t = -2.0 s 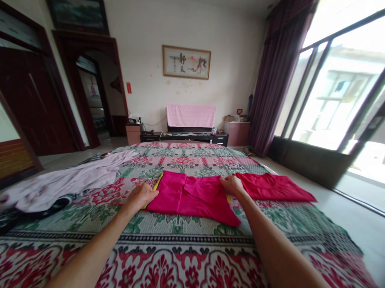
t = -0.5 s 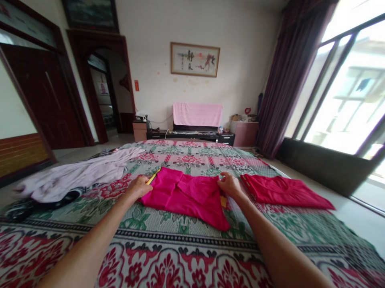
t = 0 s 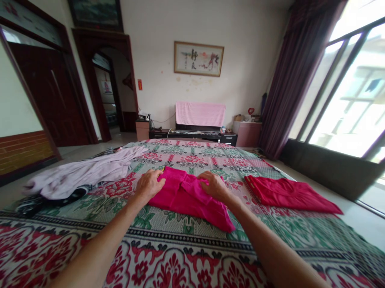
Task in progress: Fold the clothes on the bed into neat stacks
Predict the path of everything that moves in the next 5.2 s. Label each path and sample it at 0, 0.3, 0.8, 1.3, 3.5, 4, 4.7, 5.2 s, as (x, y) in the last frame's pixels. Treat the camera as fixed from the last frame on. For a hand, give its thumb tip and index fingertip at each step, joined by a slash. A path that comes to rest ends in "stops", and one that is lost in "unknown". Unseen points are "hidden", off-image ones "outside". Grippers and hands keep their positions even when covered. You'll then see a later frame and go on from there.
magenta shirt with yellow trim: (186, 197) (184, 195) (184, 192) (184, 190) (184, 194) (210, 199) (208, 197) (206, 200)
left hand: (163, 179)/(162, 175) (178, 189)/(173, 184) (174, 187)/(173, 190) (174, 190)/(177, 186) (161, 186)/(162, 187) (207, 209)/(209, 209) (219, 213)/(219, 213) (193, 192)/(187, 193)
right hand: (204, 182)/(197, 180) (187, 186)/(184, 184) (185, 192)/(181, 188) (185, 192)/(180, 186) unknown

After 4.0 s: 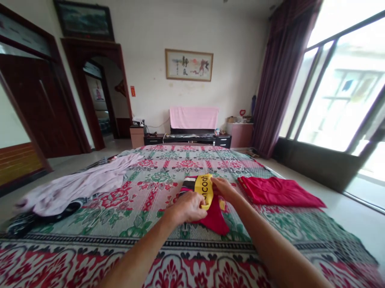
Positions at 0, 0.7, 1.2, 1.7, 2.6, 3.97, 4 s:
magenta shirt with yellow trim: (205, 203) (203, 201) (202, 204) (200, 204) (181, 200) (181, 193) (181, 193)
left hand: (202, 213)/(204, 213) (214, 216)/(213, 216) (188, 197)/(183, 199) (185, 199)/(184, 197) (157, 188)/(160, 182) (160, 187)/(168, 184) (160, 188)/(168, 185)
right hand: (210, 178)/(209, 182) (214, 184)/(213, 178) (216, 180)/(217, 178) (214, 185)/(212, 177) (205, 186)/(200, 183) (208, 193)/(197, 186) (208, 193)/(197, 187)

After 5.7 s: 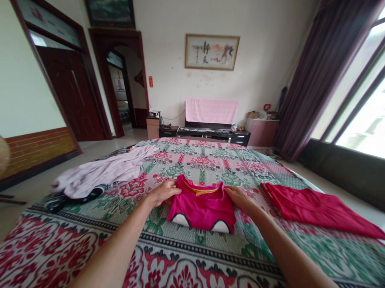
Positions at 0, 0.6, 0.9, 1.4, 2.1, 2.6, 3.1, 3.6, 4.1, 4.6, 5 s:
left hand: (184, 192)/(185, 186) (180, 189)/(175, 191) (181, 190)/(174, 193) (177, 191)/(175, 193) (180, 192)/(172, 198) (179, 194)/(171, 199) (179, 196)/(174, 200) (212, 226)/(217, 224) (212, 226)/(217, 222) (219, 227)/(220, 223) (217, 226)/(221, 222)

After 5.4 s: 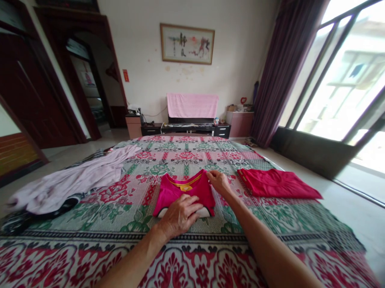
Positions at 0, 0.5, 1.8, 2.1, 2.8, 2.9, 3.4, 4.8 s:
magenta shirt with yellow trim: (185, 194) (186, 195) (181, 189) (172, 181) stops
left hand: (199, 214)/(204, 207) (200, 215)/(204, 209) (161, 184)/(161, 185) (153, 176)/(150, 173) (188, 186)/(190, 178) (189, 187)/(189, 178) (188, 186)/(189, 179) (152, 175)/(151, 181)
right hand: (207, 173)/(206, 178) (207, 170)/(205, 171) (199, 172)/(199, 177) (192, 168)/(191, 170) (194, 185)/(197, 192) (195, 187)/(197, 193) (199, 182)/(197, 186) (191, 186)/(198, 193)

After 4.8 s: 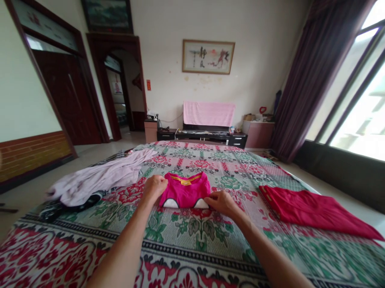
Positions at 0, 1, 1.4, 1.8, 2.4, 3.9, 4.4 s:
magenta shirt with yellow trim: (185, 192) (191, 200) stops
left hand: (168, 181)/(167, 187) (171, 187)/(166, 194) (171, 187)/(167, 192) (170, 185)/(169, 188) (181, 184)/(183, 184) (177, 184)/(180, 184) (175, 191)/(168, 198)
right hand: (207, 198)/(214, 206) (213, 198)/(224, 207) (212, 198)/(222, 206) (213, 191)/(211, 191) (200, 198)/(194, 195) (209, 192)/(204, 183) (212, 195)/(213, 196)

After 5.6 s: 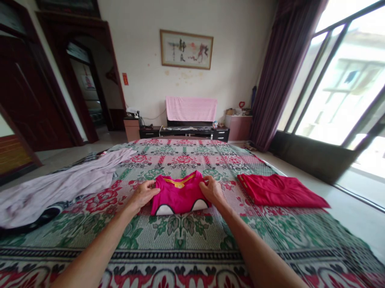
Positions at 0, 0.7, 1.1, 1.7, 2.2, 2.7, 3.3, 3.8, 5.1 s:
magenta shirt with yellow trim: (180, 195) (249, 212) (333, 208) (378, 209) (207, 195) stops
pale pink garment: (60, 189) (60, 189) (60, 189) (60, 189) (60, 189) (60, 189) (68, 177) (87, 191) (167, 186)
left hand: (161, 189)/(158, 184) (177, 181)/(178, 177) (226, 177)/(224, 170) (254, 187)/(252, 174) (167, 192)/(173, 187) (103, 199)/(111, 194) (49, 194)/(51, 194) (118, 203)/(121, 201) (176, 217)/(176, 202)
right hand: (204, 183)/(202, 181) (220, 177)/(216, 175) (265, 172)/(257, 169) (297, 178)/(292, 170) (218, 189)/(209, 188) (146, 196)/(138, 197) (98, 205)/(98, 202) (114, 193)/(115, 189) (204, 174)/(198, 175)

